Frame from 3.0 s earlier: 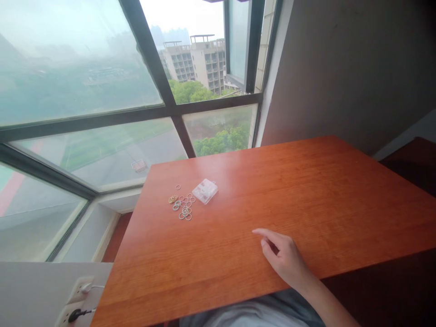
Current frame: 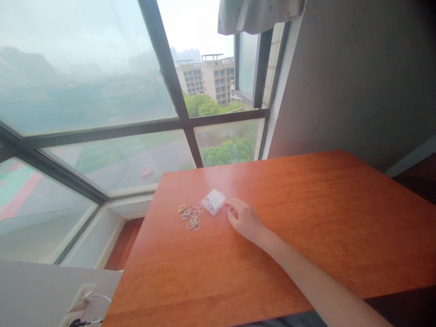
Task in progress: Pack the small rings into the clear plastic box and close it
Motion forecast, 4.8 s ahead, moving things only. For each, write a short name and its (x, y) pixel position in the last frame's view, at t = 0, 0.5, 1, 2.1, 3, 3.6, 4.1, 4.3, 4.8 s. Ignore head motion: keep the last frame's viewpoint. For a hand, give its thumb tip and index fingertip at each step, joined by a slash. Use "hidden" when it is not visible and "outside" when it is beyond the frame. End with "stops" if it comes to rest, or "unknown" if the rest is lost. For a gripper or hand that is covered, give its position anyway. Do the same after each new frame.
clear plastic box base: (213, 203) (213, 203) (213, 203) (215, 202) (234, 218) (235, 218) (250, 221) stops
clear plastic lid with white label: (213, 200) (213, 200) (213, 200) (214, 198) (239, 213) (236, 214) (252, 216) (259, 208) (277, 212)
bunch of small colored rings: (191, 216) (191, 216) (191, 216) (191, 216) (191, 216) hidden hidden hidden (227, 225)
right hand: (232, 213)/(222, 206) (233, 212)/(224, 205) (209, 213)/(215, 193) (211, 207)/(216, 195) (249, 226)/(237, 204) (243, 227)/(231, 205) (260, 230)/(246, 208) (265, 221)/(255, 196) (278, 223)/(271, 196)

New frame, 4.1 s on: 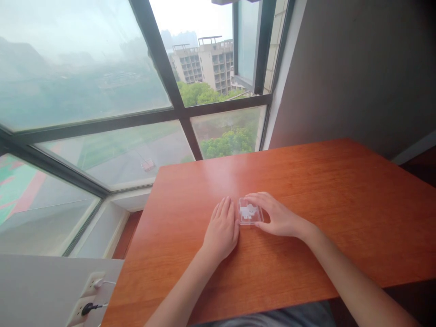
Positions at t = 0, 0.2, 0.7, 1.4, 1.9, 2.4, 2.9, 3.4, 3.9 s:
clear plastic box base: (249, 214) (249, 213) (249, 213) (249, 213) (247, 213) (245, 209) (245, 209) (247, 202) (237, 191)
clear plastic lid with white label: (251, 210) (258, 201) (276, 205) (270, 205) hidden hidden hidden (263, 196) (263, 196)
bunch of small colored rings: hidden hidden (225, 219) (227, 218) (227, 218) (227, 218) (227, 218) (233, 223) (240, 224)
left hand: (237, 222)/(236, 204) (234, 222)/(235, 204) (223, 229)/(224, 216) (219, 183)/(220, 186) (225, 187)/(226, 185) (222, 211)/(223, 212) (219, 212)/(224, 205) (227, 234)/(235, 225) (218, 209)/(219, 204)
right hand: (260, 223)/(244, 201) (265, 214)/(254, 189) (278, 216)/(271, 188) (271, 217)/(266, 203) (254, 222)/(241, 202) (251, 221)/(242, 198) (256, 220)/(246, 197) (257, 213)/(251, 192) (247, 199)/(239, 181)

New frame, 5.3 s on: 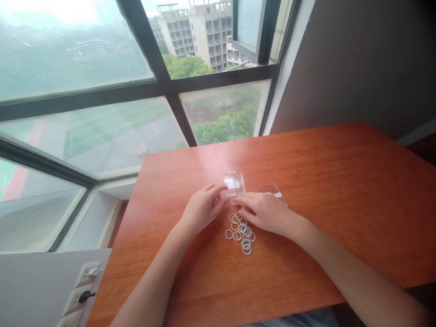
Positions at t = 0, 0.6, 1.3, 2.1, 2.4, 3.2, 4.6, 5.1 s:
small yellow ring: hidden (234, 227) (234, 227) (234, 227) (233, 227) (228, 199) stops
left hand: (222, 199)/(228, 190) (224, 204)/(228, 204) (228, 219)/(230, 223) (230, 223)/(231, 228) (230, 222)/(231, 227) (224, 202)/(226, 203) stops
right hand: (243, 209)/(238, 206) (254, 209)/(251, 215) (255, 212)/(254, 219) (254, 212)/(251, 218) (254, 213)/(251, 219) (249, 218)/(251, 223) (247, 203)/(246, 205) (255, 211)/(252, 217)

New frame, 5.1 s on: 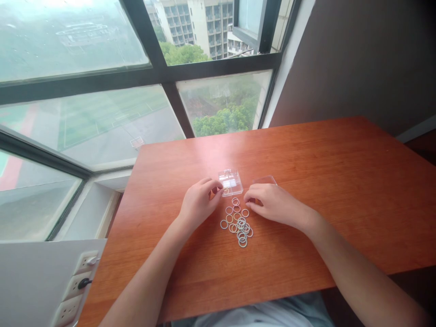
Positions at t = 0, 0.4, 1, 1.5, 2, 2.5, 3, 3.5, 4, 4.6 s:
small pale blue ring: hidden hidden hidden hidden (241, 224) (241, 221) (239, 207) (237, 190) stops
left hand: (220, 191)/(222, 193) (220, 191)/(223, 192) (217, 195)/(221, 197) (219, 222)/(223, 223) (220, 214)/(225, 219) (218, 208)/(221, 210) (222, 210)/(225, 213) (224, 208)/(225, 213) (226, 223)/(226, 228) (228, 218)/(226, 224)
right hand: (250, 202)/(248, 208) (250, 204)/(247, 210) (248, 209)/(247, 214) (249, 204)/(250, 209) (250, 221)/(249, 228) (253, 220)/(251, 226) (246, 209)/(244, 211) (245, 194)/(245, 197) (245, 188)/(244, 191) (246, 190)/(245, 193)

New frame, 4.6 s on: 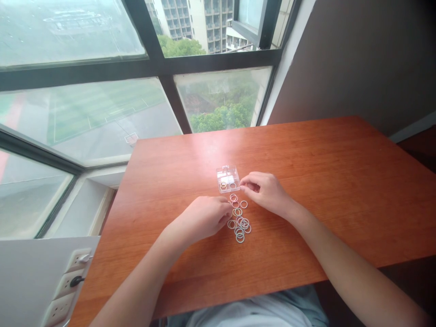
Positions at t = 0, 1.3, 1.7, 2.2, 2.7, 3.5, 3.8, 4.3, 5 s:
small yellow ring: (230, 213) (224, 186) (224, 186) (224, 186) (224, 186) hidden hidden hidden hidden
small pale blue ring: hidden hidden hidden (240, 212) (240, 212) (235, 185) stops
left hand: (225, 215)/(223, 220) (214, 188)/(217, 190) (214, 198)/(217, 200) (220, 213)/(223, 218) (222, 213)/(227, 217) (221, 210)/(226, 214) (223, 213)/(228, 218) (231, 213)/(230, 215) (229, 206)/(230, 206)
right hand: (244, 186)/(242, 190) (242, 196)/(240, 199) (238, 211)/(234, 211) (244, 209)/(242, 213) (248, 211)/(252, 219) (242, 185)/(242, 186) (244, 185)/(244, 188) stops

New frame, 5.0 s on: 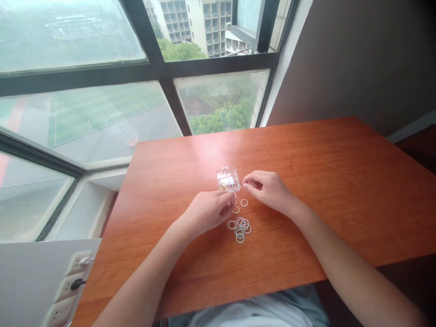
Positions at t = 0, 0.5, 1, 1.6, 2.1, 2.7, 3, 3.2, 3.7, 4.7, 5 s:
small yellow ring: (236, 210) (235, 208) (224, 187) (224, 187) (224, 187) (224, 187) (224, 187) (224, 187) hidden hidden hidden
small yellow ring: (232, 224) (232, 224) (232, 224) (232, 224) (230, 219) (228, 221) (230, 217) (232, 211) stops
left hand: (229, 207)/(230, 207) (230, 212)/(227, 215) (219, 188)/(221, 189) (211, 200)/(216, 203) (214, 206)/(218, 211) (216, 205)/(218, 208) (216, 203)/(218, 207) (215, 202)/(219, 205) (232, 200)/(232, 203) (217, 189)/(221, 187) (213, 187)/(217, 186)
right hand: (247, 185)/(246, 188) (249, 182)/(247, 186) (245, 189)/(243, 192) (240, 221)/(235, 227) (237, 213)/(236, 217) (233, 212)/(235, 217) (237, 207)/(238, 212) (240, 200)/(239, 201) (237, 195)/(237, 198) (248, 207)/(245, 212) (248, 221)/(251, 225)

